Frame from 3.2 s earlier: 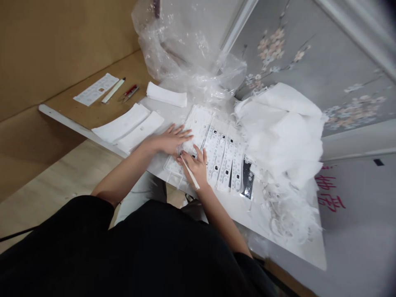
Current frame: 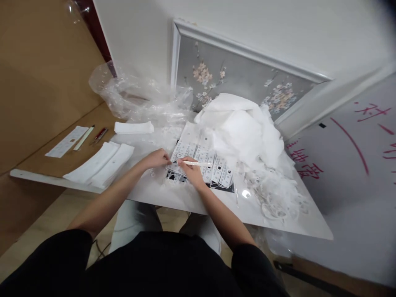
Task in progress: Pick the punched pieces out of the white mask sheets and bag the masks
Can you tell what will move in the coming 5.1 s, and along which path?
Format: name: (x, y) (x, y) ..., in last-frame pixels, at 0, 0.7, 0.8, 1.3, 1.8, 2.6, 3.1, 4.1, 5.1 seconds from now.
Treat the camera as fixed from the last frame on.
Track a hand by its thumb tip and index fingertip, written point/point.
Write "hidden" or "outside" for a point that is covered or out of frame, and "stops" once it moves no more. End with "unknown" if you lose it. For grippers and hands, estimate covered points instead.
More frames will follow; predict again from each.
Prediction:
white craft knife: (192, 163) (188, 167) (188, 167) (187, 168) (187, 177) (182, 186) (182, 184) (201, 175) (201, 178)
left hand: (173, 164)/(168, 162) (174, 168)/(170, 158) (174, 168)/(170, 158) (172, 169)/(169, 159) (171, 169)/(170, 158) (170, 169)/(170, 158) (171, 170)/(170, 160) (170, 170)/(169, 163) (172, 169)/(172, 172)
right hand: (178, 160)/(179, 165) (176, 164)/(179, 169) (176, 164)/(178, 170) (175, 165)/(177, 170) (172, 170)/(171, 171) (172, 173)/(170, 171) (172, 171)/(171, 172) (190, 169)/(190, 172) (187, 171)/(186, 173)

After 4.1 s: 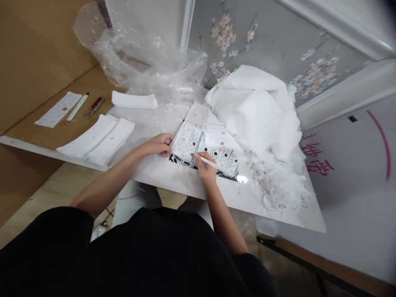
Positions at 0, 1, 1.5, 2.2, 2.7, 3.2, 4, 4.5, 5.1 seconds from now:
left hand: (173, 153)/(173, 145) (176, 152)/(175, 155) (178, 151)/(176, 154) (178, 152)/(175, 155) (174, 154)/(172, 156) (176, 152)/(177, 155) (175, 152)/(176, 155) stops

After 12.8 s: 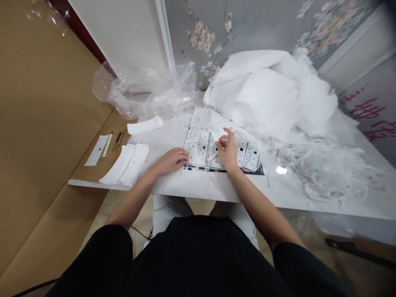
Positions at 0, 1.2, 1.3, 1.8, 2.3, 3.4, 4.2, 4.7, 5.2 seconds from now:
white craft knife: (218, 152) (218, 152) (218, 152) (218, 152) (218, 152) (218, 152) (219, 152) (252, 159) (227, 165)
left hand: (188, 161)/(189, 163) (184, 156)/(186, 153) (184, 156)/(186, 153) (183, 156)/(185, 153) (183, 155)/(186, 153) (186, 160)/(188, 161) (191, 160)/(193, 154) (188, 150)/(188, 150) (201, 160)/(196, 156)
right hand: (218, 142)/(223, 128) (188, 162)/(187, 162) (188, 163)/(187, 163) (189, 162)/(187, 163) (188, 161)/(187, 159) (221, 133)/(216, 139) (229, 148)/(227, 145) (235, 143)/(227, 145) (208, 161)/(208, 161)

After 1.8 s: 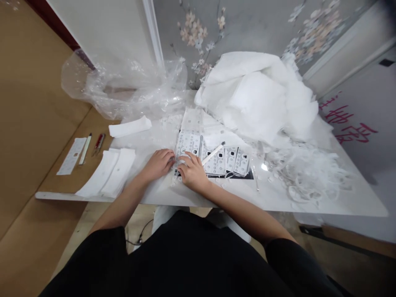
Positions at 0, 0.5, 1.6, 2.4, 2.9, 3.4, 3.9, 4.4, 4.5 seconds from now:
white craft knife: (212, 154) (212, 154) (212, 154) (210, 159) (245, 171) (219, 174) (217, 173) stops
left hand: (174, 161)/(176, 158) (174, 161)/(177, 159) (177, 166)/(179, 167) (182, 167)/(184, 160) (179, 157)/(179, 156) (192, 167)/(187, 161) stops
right hand: (180, 168)/(178, 169) (179, 167)/(177, 165) (213, 139)/(208, 144) (220, 153)/(218, 149) (228, 151)/(219, 152) (200, 169)/(200, 168) (198, 170)/(196, 170) stops

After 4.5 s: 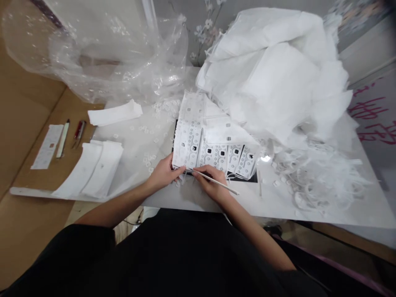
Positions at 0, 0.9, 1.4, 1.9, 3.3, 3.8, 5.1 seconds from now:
white craft knife: (216, 181) (206, 195) (204, 198) (232, 184) (230, 187) (222, 202) (251, 188)
left hand: (186, 167)/(183, 158) (188, 168)/(184, 158) (188, 168)/(185, 158) (191, 170)/(184, 156) (202, 173)/(193, 161) (202, 173)/(192, 162) (203, 173)/(196, 169)
right hand: (194, 172)/(193, 170) (193, 177)/(186, 174) (193, 177)/(186, 173) (208, 171)/(207, 168) (211, 178)/(208, 176) (210, 182)/(203, 177) (227, 181)/(225, 178)

